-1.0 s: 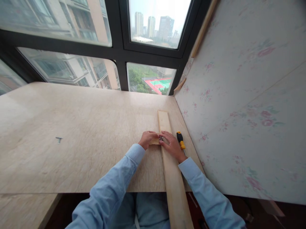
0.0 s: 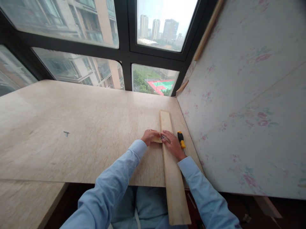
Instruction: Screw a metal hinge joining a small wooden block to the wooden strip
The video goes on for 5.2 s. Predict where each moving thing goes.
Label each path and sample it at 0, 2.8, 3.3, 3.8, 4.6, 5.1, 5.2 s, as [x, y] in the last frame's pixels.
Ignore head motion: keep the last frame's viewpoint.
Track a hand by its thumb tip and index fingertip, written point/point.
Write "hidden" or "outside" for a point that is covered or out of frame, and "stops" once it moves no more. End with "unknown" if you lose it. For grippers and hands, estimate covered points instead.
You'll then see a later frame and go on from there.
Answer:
metal screw: [67, 135] hidden [90, 121] [159, 127] [163, 132] stops
right hand: [163, 139]/[160, 133] [72, 133]/[74, 136] [92, 123]/[91, 125] [161, 126]/[158, 126] [165, 132]/[162, 131] [164, 133]/[160, 132] [163, 133]/[159, 132]

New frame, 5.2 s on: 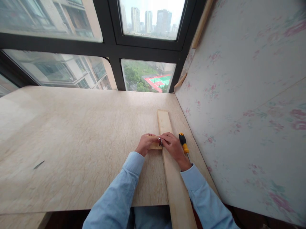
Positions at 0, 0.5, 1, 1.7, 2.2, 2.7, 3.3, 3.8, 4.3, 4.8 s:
yellow and black screwdriver: [185, 146] [185, 146] [185, 146] [185, 146] [185, 146] [185, 146] [185, 146] [186, 147] [188, 128] [190, 127]
right hand: [162, 138]/[158, 137] [163, 139]/[157, 138] [161, 138]/[159, 139] [161, 138]/[158, 139] [160, 139]/[158, 137] [162, 138]/[158, 138] [163, 139]/[162, 136] [181, 144]/[183, 143] [191, 128]/[190, 124] [190, 130]/[190, 122]

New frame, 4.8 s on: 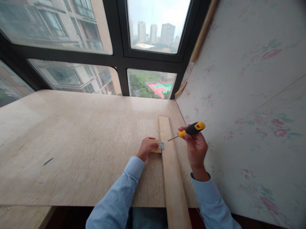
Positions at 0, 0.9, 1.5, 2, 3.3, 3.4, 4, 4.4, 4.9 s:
yellow and black screwdriver: [186, 132] [179, 133] [178, 133] [177, 133] [176, 133] [176, 134] [174, 136] [173, 133] [169, 131]
right hand: [186, 134]/[187, 128] [180, 135]/[181, 129] [180, 135]/[180, 129] [176, 135]/[179, 131] [177, 134]/[178, 122] [177, 135]/[179, 122] [172, 137]/[174, 123] [167, 137]/[171, 126] [165, 135]/[168, 128]

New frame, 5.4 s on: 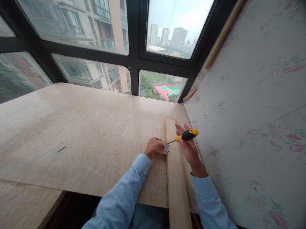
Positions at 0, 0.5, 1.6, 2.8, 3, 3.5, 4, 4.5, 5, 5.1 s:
right hand: [180, 138]/[184, 125] [180, 137]/[182, 127] [179, 140]/[184, 129] [177, 139]/[183, 134] [181, 138]/[184, 128] [181, 139]/[184, 129] [174, 141]/[177, 135] [177, 139]/[180, 132] [180, 138]/[182, 129] [178, 139]/[182, 133]

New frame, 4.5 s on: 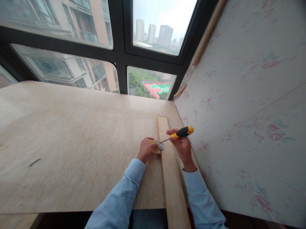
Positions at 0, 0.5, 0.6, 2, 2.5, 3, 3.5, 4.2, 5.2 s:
right hand: [170, 138]/[173, 130] [174, 136]/[174, 127] [171, 137]/[175, 131] [172, 138]/[178, 132] [173, 138]/[175, 129] [173, 137]/[176, 127] [177, 136]/[179, 126] [170, 139]/[174, 130] [172, 138]/[174, 130]

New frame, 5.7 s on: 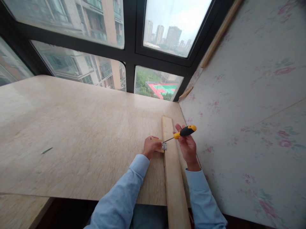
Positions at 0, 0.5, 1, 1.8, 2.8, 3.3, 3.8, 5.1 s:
yellow and black screwdriver: [180, 134] [181, 135] [182, 135] [181, 134] [182, 137] [182, 138] [183, 139] [187, 140]
right hand: [180, 137]/[181, 127] [181, 138]/[182, 126] [179, 137]/[180, 130] [182, 137]/[186, 125] [184, 137]/[191, 131] [184, 140]/[192, 134] [189, 140]/[191, 126] [197, 139]/[201, 128]

